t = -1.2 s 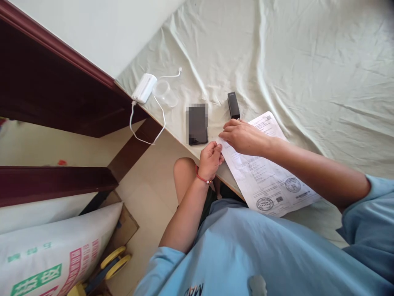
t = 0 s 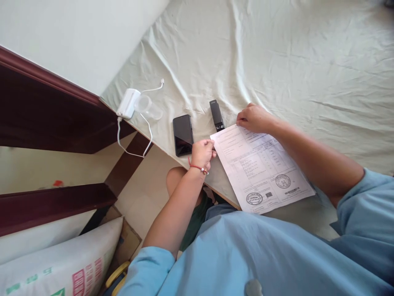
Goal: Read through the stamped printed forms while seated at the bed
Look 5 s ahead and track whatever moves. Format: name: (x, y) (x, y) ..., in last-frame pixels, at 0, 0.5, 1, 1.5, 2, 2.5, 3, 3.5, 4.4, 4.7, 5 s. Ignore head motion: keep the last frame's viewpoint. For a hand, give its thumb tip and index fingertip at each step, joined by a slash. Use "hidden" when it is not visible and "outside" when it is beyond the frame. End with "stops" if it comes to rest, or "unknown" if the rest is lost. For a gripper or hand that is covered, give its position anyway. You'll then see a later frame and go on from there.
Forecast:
left hand: (216, 141)/(216, 143) (216, 136)/(215, 139) (215, 135)/(215, 140) (213, 145)/(215, 151) (205, 151)/(209, 154) (206, 151)/(209, 154) (205, 151)/(209, 153) (206, 150)/(209, 153) (206, 152)/(209, 155) (206, 151)/(210, 155) (206, 148)/(207, 155)
right hand: (237, 122)/(237, 127) (237, 115)/(233, 118) (233, 123)/(212, 125) (246, 116)/(240, 105) (263, 127)/(260, 127) (262, 129)/(260, 130) (262, 129)/(260, 130) (262, 129)/(259, 129) (261, 130)/(263, 133) (261, 131)/(266, 134) (259, 133)/(262, 136)

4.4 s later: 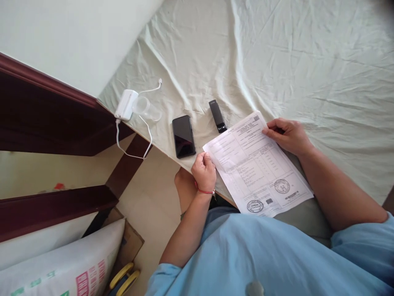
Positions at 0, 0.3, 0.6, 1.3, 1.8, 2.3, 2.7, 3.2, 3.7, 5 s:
stack of stamped printed forms: (256, 165) (255, 165) (254, 163) (251, 157) (250, 150) (250, 154) (251, 155) (252, 155) (252, 155) (246, 160)
left hand: (206, 153)/(210, 155) (206, 152)/(210, 156) (206, 149)/(208, 156) (215, 153)/(211, 165) (224, 161)/(220, 166) (221, 160)/(218, 164) (222, 160)/(219, 164) (225, 162)/(220, 166) (227, 165)/(221, 165) unknown
right hand: (262, 129)/(264, 132) (263, 130)/(268, 133) (261, 133)/(264, 136) (262, 131)/(267, 132) (269, 122)/(273, 124) (266, 127)/(269, 129) (265, 128)/(270, 130) (267, 125)/(270, 129) (265, 126)/(271, 126) (293, 196)/(293, 195)

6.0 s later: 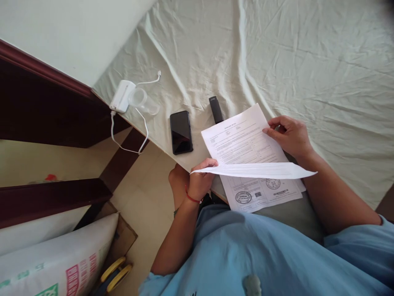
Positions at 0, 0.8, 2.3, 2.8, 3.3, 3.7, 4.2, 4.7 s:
left hand: (218, 168)/(218, 169) (219, 165)/(216, 164) (216, 173)/(221, 171) (217, 174)/(222, 171) stops
right hand: (264, 130)/(267, 128) (271, 133)/(276, 133) (267, 125)/(266, 126) (265, 129)/(268, 131) (266, 128)/(270, 131) (266, 128)/(268, 132) (266, 130)/(271, 134) (297, 176)/(293, 173)

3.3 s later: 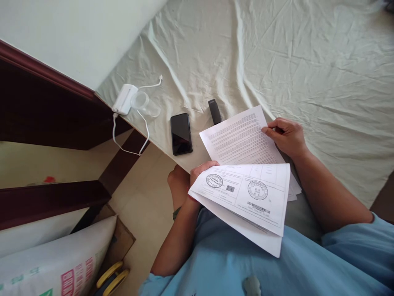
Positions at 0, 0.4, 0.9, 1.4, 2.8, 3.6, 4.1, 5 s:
right hand: (263, 129)/(266, 132) (263, 129)/(264, 133) (262, 131)/(267, 135) (291, 174)/(288, 172) (267, 120)/(269, 122) (257, 124)/(255, 123) (252, 131)/(252, 127) (213, 130)/(210, 138)

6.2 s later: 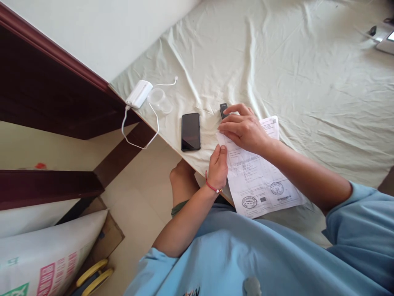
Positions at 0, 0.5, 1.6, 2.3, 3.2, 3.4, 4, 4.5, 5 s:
stack of stamped printed forms: (259, 167) (259, 167) (258, 168) (257, 165) (257, 164) (258, 171) (242, 163) (245, 154) (238, 156)
left hand: (226, 143)/(230, 142) (224, 142)/(230, 142) (224, 139)/(227, 144) (227, 142)/(227, 141) (226, 141)/(228, 143) (225, 145)/(227, 151) (207, 146)/(208, 154) (215, 160)/(215, 169) (212, 160)/(211, 167)
right hand: (222, 128)/(217, 135) (220, 132)/(216, 139) (231, 127)/(236, 135) (243, 123)/(243, 128) (238, 128)/(220, 129) (246, 121)/(233, 115) (262, 144)/(262, 151) (269, 140)/(267, 146) (265, 142)/(265, 144)

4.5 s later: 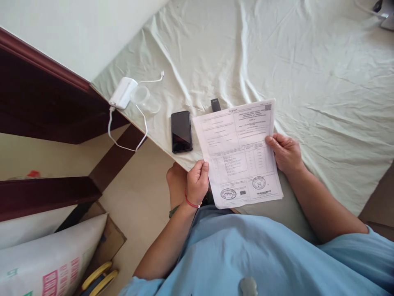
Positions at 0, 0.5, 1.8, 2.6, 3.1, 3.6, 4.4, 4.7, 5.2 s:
stack of stamped printed forms: (239, 154) (233, 155) (234, 152) (239, 158) (239, 156) (242, 158) (244, 158) stops
left hand: (207, 161)/(209, 171) (205, 162)/(205, 169) (204, 160)/(204, 171) (208, 162)/(205, 174) (209, 162)/(206, 175) (207, 153)/(207, 162) (207, 152)/(206, 164) (208, 153)/(206, 165) (212, 155)/(210, 164)

